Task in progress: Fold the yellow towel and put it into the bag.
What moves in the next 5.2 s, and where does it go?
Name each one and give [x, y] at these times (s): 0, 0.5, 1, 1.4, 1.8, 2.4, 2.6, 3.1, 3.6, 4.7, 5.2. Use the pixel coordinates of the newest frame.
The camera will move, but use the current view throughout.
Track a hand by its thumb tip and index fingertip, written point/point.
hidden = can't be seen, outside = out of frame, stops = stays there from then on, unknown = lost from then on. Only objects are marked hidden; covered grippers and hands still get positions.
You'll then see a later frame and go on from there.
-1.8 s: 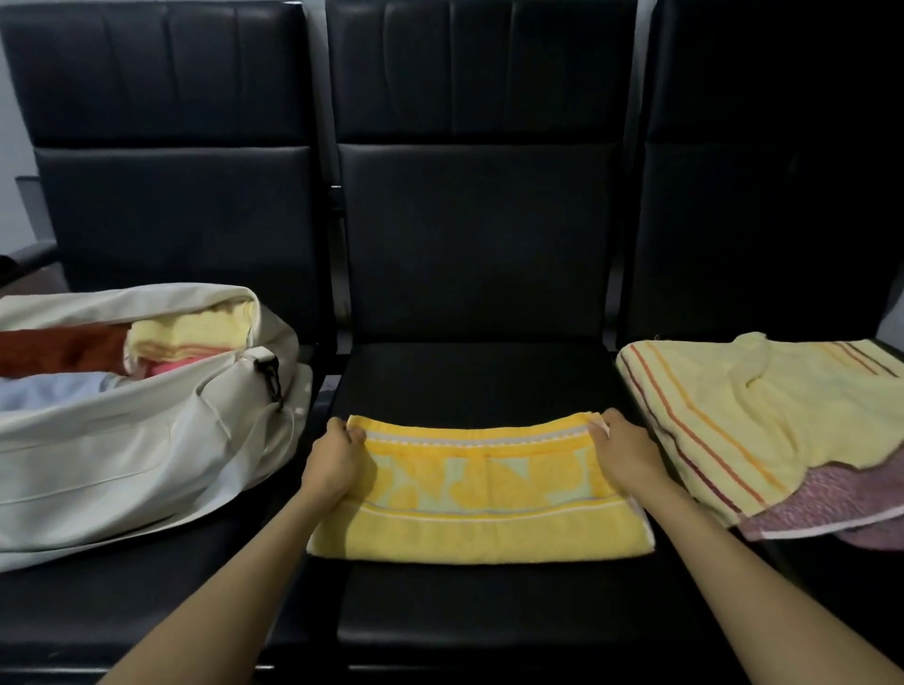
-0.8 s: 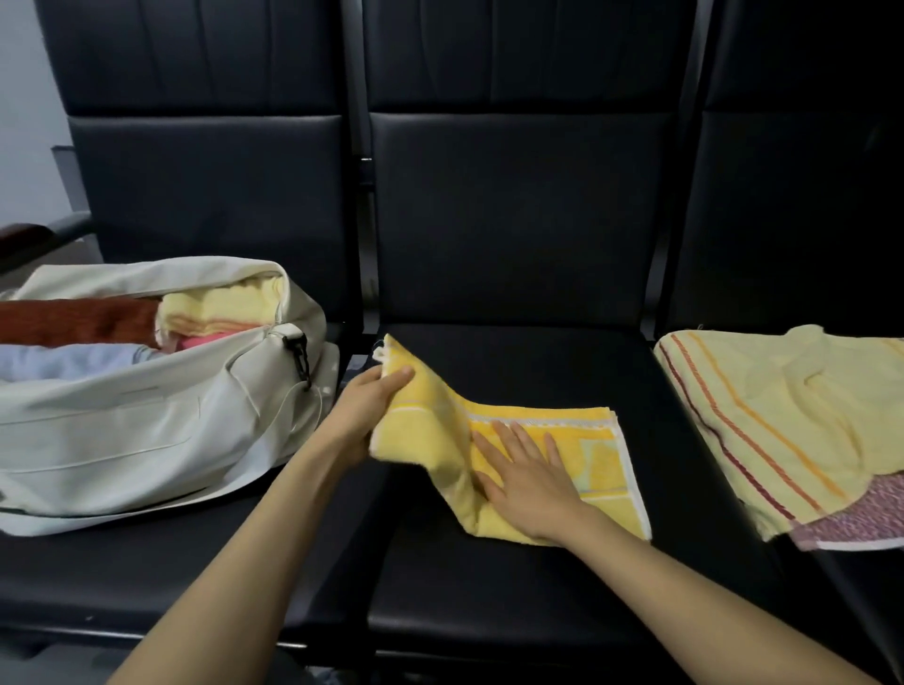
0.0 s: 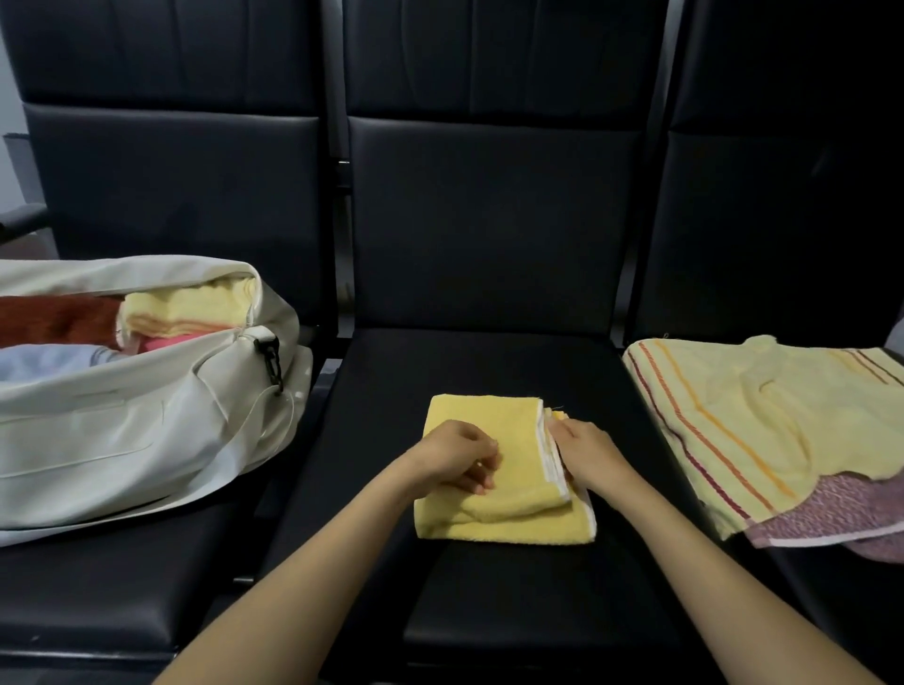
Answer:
bright yellow patterned towel: [506, 469] [504, 471] [516, 475] [517, 478] [511, 465] [477, 422] [475, 422] [489, 407] [494, 415] [202, 282] [212, 320]
left hand: [496, 441]/[500, 457] [453, 426]/[423, 425] [513, 467]/[489, 424] [488, 450]/[447, 426] [507, 449]/[500, 437] [461, 377]/[417, 365] [461, 373]/[450, 344] [465, 433]/[459, 358] [454, 424]/[444, 397] [106, 291]/[106, 261] [134, 311]/[97, 308]
right hand: [548, 416]/[546, 444] [543, 459]/[557, 427] [536, 435]/[530, 408] [552, 463]/[564, 426] [551, 444]/[582, 438] [521, 397]/[546, 369] [533, 406]/[514, 377] [537, 428]/[531, 371] [534, 424]/[537, 391] [237, 286]/[250, 253] [218, 320]/[243, 295]

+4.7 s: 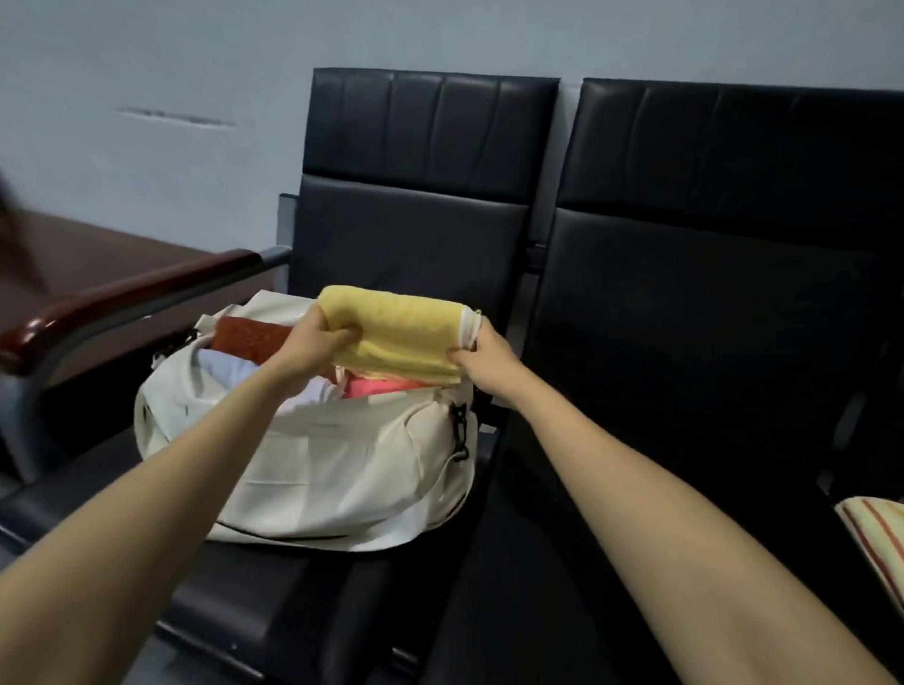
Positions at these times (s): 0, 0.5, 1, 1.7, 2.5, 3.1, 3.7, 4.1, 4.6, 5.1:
bright yellow patterned towel: [398, 333] [390, 365] [397, 368] [368, 361] stops
pale yellow towel with red and orange stripes: [879, 544] [879, 544] [879, 544] [879, 544] outside outside outside outside [706, 511] [694, 542]
left hand: [353, 337]/[355, 311] [355, 353]/[323, 342] [377, 366]/[385, 354] [707, 488]/[711, 479] outside outside outside outside [672, 365]/[680, 392] [641, 523]/[660, 510]
right hand: [451, 351]/[462, 322] [422, 376]/[441, 356] [437, 376]/[427, 368] [883, 549]/[885, 517] outside outside outside outside [775, 455]/[754, 431] [717, 559]/[703, 539]

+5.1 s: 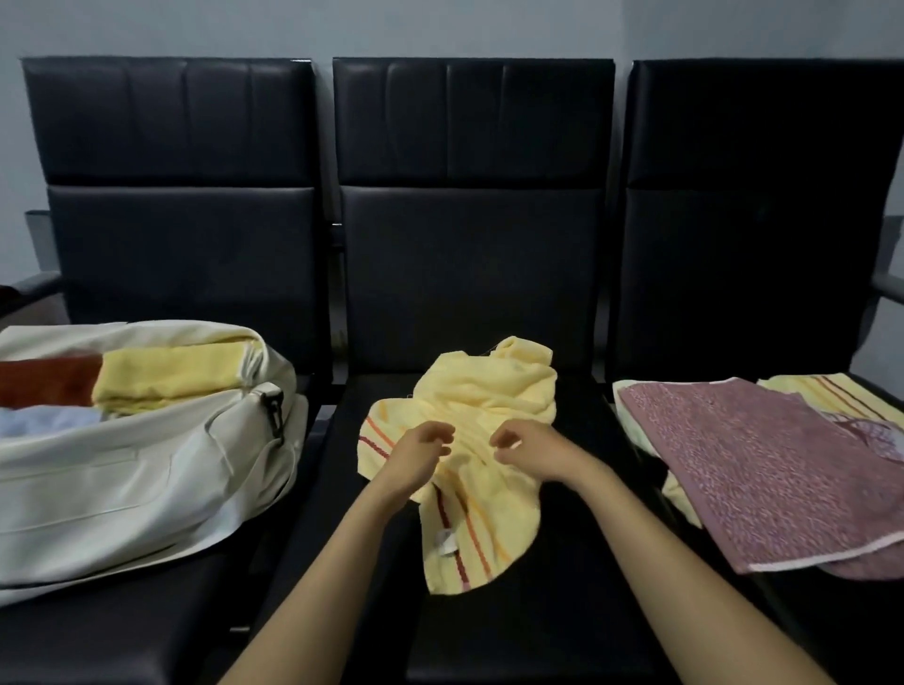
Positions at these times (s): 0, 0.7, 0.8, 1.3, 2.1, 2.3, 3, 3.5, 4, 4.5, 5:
pale yellow towel with red and orange stripes: [475, 445] [485, 457] [486, 459] [487, 466] [489, 471] [492, 470] [491, 479] [481, 482] [484, 481] [490, 482] [484, 477]
left hand: [436, 444]/[454, 429] [459, 498]/[445, 446] [452, 529]/[433, 459] [449, 509]/[425, 487] [454, 508]/[433, 435] [462, 516]/[468, 460] [477, 517]/[452, 451] [481, 518]/[429, 462] [478, 513]/[433, 471] [474, 510]/[447, 450] [475, 497]/[461, 451]
right hand: [494, 452]/[488, 441] [524, 506]/[509, 458] [511, 539]/[501, 466] [519, 532]/[521, 507] [517, 538]/[517, 508] [524, 525]/[519, 493] [534, 525]/[528, 457] [536, 528]/[555, 459] [527, 529]/[525, 457] [521, 521]/[539, 450] [536, 500]/[542, 450]

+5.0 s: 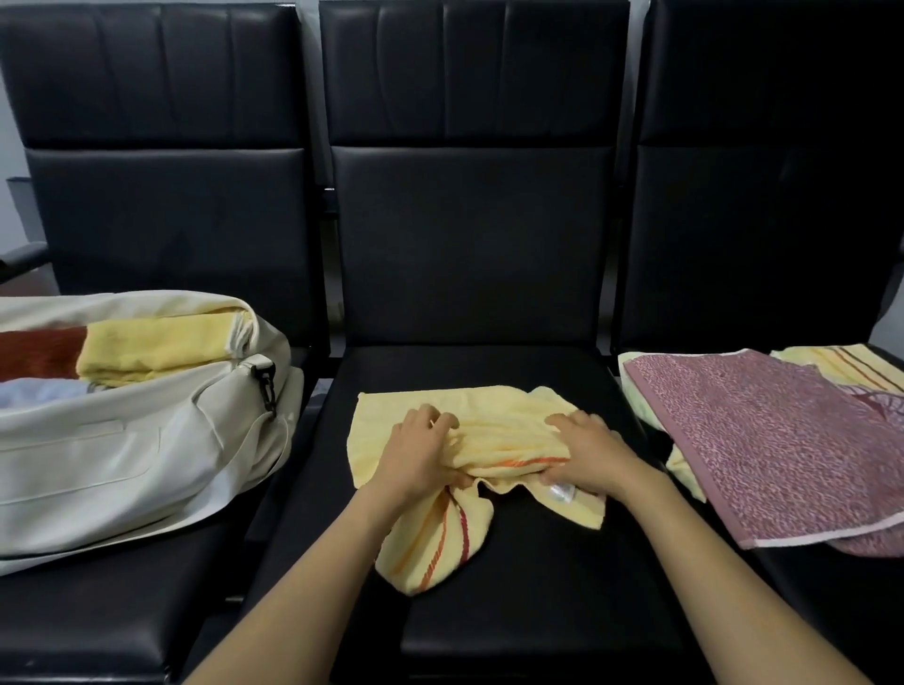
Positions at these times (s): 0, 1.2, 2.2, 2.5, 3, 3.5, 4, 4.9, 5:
pale yellow towel with red and orange stripes: [480, 452] [475, 445] [494, 459] [490, 464] [490, 482] [493, 473] [492, 477] [492, 268] [499, 294]
left hand: [472, 471]/[459, 425] [396, 398]/[401, 399] [382, 384]/[382, 388] [378, 406]/[375, 412] [378, 423]/[367, 422] [358, 409]/[359, 419] [363, 427]/[354, 419] [246, 114]/[246, 113] [293, 193]/[291, 189]
right hand: [535, 475]/[543, 424] [548, 437]/[536, 435] [559, 372]/[559, 372] [535, 372]/[532, 376] [567, 410]/[570, 414] [558, 405]/[565, 400] [561, 414]/[554, 408] [772, 105]/[789, 93] [744, 166]/[779, 145]

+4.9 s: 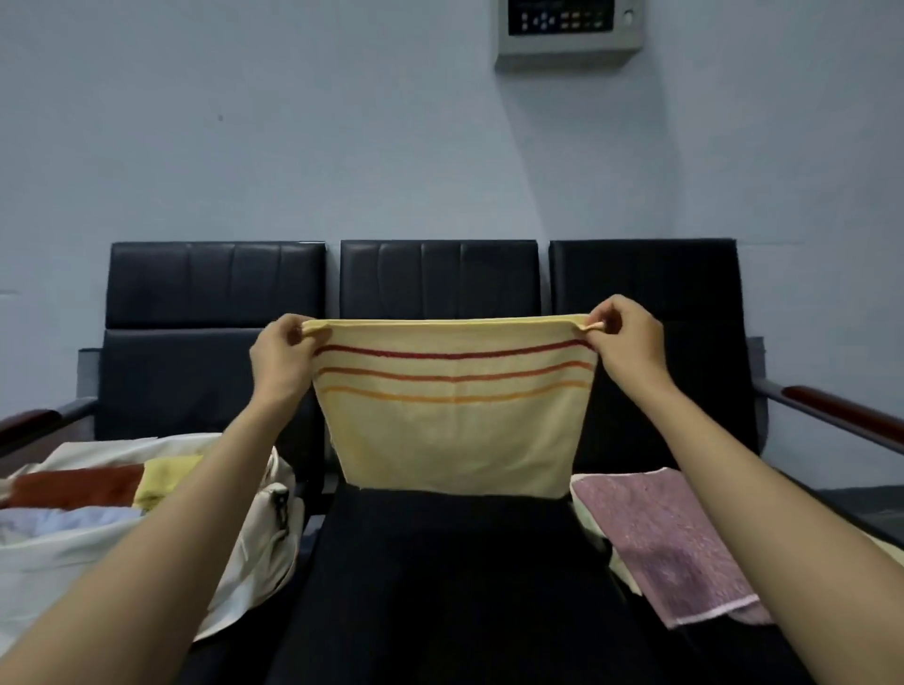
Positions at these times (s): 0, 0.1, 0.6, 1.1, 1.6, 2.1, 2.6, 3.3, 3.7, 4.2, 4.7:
pale yellow towel with red and orange stripes: [455, 407] [460, 422] [460, 506] [451, 454] [461, 619] [459, 599] [453, 611] [449, 583] [469, 585] [477, 580] [487, 588]
left hand: [323, 330]/[322, 329] [342, 368]/[341, 366] [340, 377]/[339, 378] [337, 429]/[336, 439] [345, 560]/[341, 567] [355, 521]/[351, 530] [379, 586]/[336, 576] [432, 523]/[436, 498] [454, 547]/[457, 543] [431, 546]/[423, 546] [458, 568]/[428, 569]
right hand: [581, 328]/[586, 323] [576, 354]/[588, 345] [568, 378]/[568, 370] [563, 414]/[560, 418] [559, 550]/[563, 560] [558, 528]/[562, 531] [494, 564]/[493, 543] [432, 602]/[437, 570] [493, 535]/[500, 548] [500, 543]/[490, 522] [523, 587]/[505, 541]

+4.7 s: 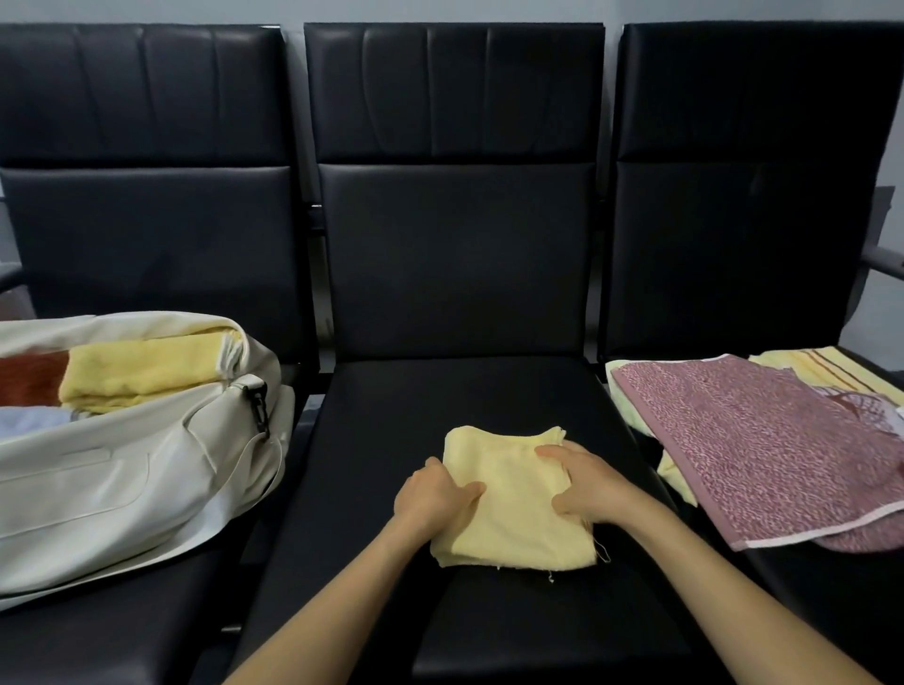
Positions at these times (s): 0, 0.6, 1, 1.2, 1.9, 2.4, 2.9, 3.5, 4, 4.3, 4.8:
pale yellow towel with red and orange stripes: [514, 500] [499, 451] [478, 457] [472, 447] [466, 416] [468, 437] [368, 425] [82, 369] [119, 385] [121, 383] [112, 397]
left hand: [480, 479]/[443, 475] [476, 402]/[490, 416] [434, 409]/[406, 406] [423, 402]/[441, 391] [432, 423]/[428, 372] [425, 448]/[416, 409] [319, 416]/[302, 394] [32, 382]/[26, 363] [64, 391]/[57, 365] [77, 390]/[39, 383] [58, 406]/[24, 396]
right hand: [558, 503]/[536, 445] [542, 423]/[513, 454] [520, 428]/[513, 400] [519, 420]/[496, 404] [511, 438]/[507, 391] [507, 451]/[514, 419] [421, 421]/[428, 396] [136, 370]/[168, 321] [157, 399]/[183, 380] [171, 397]/[200, 377] [148, 400]/[165, 398]

